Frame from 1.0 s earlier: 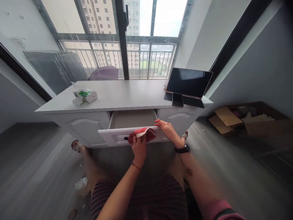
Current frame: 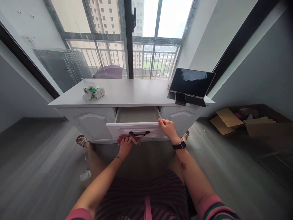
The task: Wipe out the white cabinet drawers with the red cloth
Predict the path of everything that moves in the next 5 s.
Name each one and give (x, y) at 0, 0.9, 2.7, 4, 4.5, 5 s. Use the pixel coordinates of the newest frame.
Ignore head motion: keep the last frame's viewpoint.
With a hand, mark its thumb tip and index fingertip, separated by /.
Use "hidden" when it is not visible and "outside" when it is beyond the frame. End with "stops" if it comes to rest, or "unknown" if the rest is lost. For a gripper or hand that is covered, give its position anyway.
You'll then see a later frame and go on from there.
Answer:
red cloth: (129, 139) (139, 127) (124, 165) (119, 175) (122, 176) (127, 177)
white drawer with black handle: (137, 130) (136, 129) (139, 128) (138, 115) stops
left hand: (131, 143)/(135, 142) (140, 133)/(141, 126) (125, 164)/(124, 161) (123, 178)/(117, 172) (124, 177)/(121, 172) (125, 177)/(124, 171)
right hand: (159, 119)/(157, 124) (159, 120)/(157, 124) (136, 132)/(136, 132) (140, 173)/(138, 168) (145, 172)/(143, 172) (147, 153)/(146, 155)

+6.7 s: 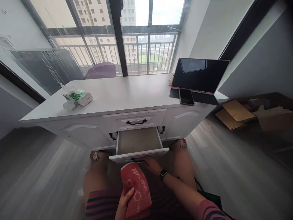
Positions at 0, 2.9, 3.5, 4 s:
red cloth: (136, 188) hidden hidden (130, 139)
white drawer with black handle: (139, 158) (144, 157) (144, 150) (144, 155)
right hand: (143, 163)/(140, 160) (141, 165)/(139, 164) (145, 155)/(143, 156) (141, 164)/(138, 163)

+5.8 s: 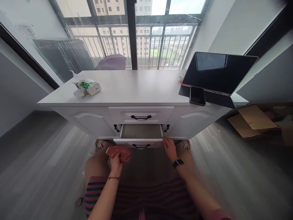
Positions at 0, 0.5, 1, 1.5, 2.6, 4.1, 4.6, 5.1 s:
red cloth: (119, 153) (140, 146) (157, 148) (132, 148) (144, 143) (123, 167) (132, 169) (134, 181)
white drawer with black handle: (141, 144) (141, 142) (143, 142) (141, 142) (141, 141) (141, 129) stops
left hand: (120, 151)/(116, 151) (142, 143)/(138, 142) (162, 145)/(161, 145) (135, 145)/(135, 145) (150, 145)/(145, 141) (115, 154)/(118, 153) (127, 162)/(128, 158) (131, 178)/(129, 170)
right hand: (164, 141)/(161, 138) (164, 139)/(161, 138) (165, 139)/(162, 138) (164, 139)/(162, 138) (164, 139)/(162, 138) (139, 130)/(139, 132) (138, 171)/(138, 153) (140, 186)/(143, 164)

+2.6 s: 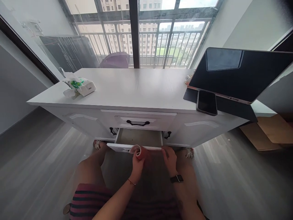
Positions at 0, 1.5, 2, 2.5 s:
red cloth: (140, 152) (111, 182) (118, 191) (116, 212)
white drawer with black handle: (136, 150) (138, 134) (136, 137) (136, 137)
left hand: (146, 155)/(141, 149) (104, 165)/(107, 164) (114, 179)/(117, 172) (112, 210)/(113, 194)
right hand: (163, 150)/(161, 148) (136, 135)/(137, 137) (123, 198)/(128, 170) outside/(131, 187)

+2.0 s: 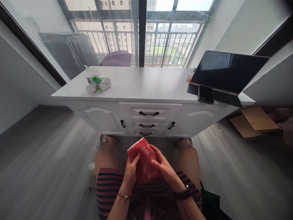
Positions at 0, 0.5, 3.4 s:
red cloth: (144, 160) (148, 170) (155, 115)
left hand: (139, 153)/(138, 150) (146, 167)/(143, 161) unknown
right hand: (151, 161)/(149, 146) (154, 174)/(155, 155) (161, 123)/(155, 121)

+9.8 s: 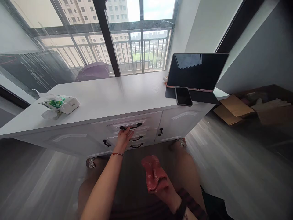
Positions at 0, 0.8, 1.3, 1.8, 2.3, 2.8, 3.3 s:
red cloth: hidden (153, 188) (132, 198) (129, 207) (131, 203) (121, 197) (121, 204)
left hand: (130, 128)/(126, 130) (140, 175)/(142, 166) (126, 199)/(125, 191) (126, 208)/(123, 199) (126, 201)/(126, 187) (119, 194)/(118, 189) (117, 200)/(116, 194)

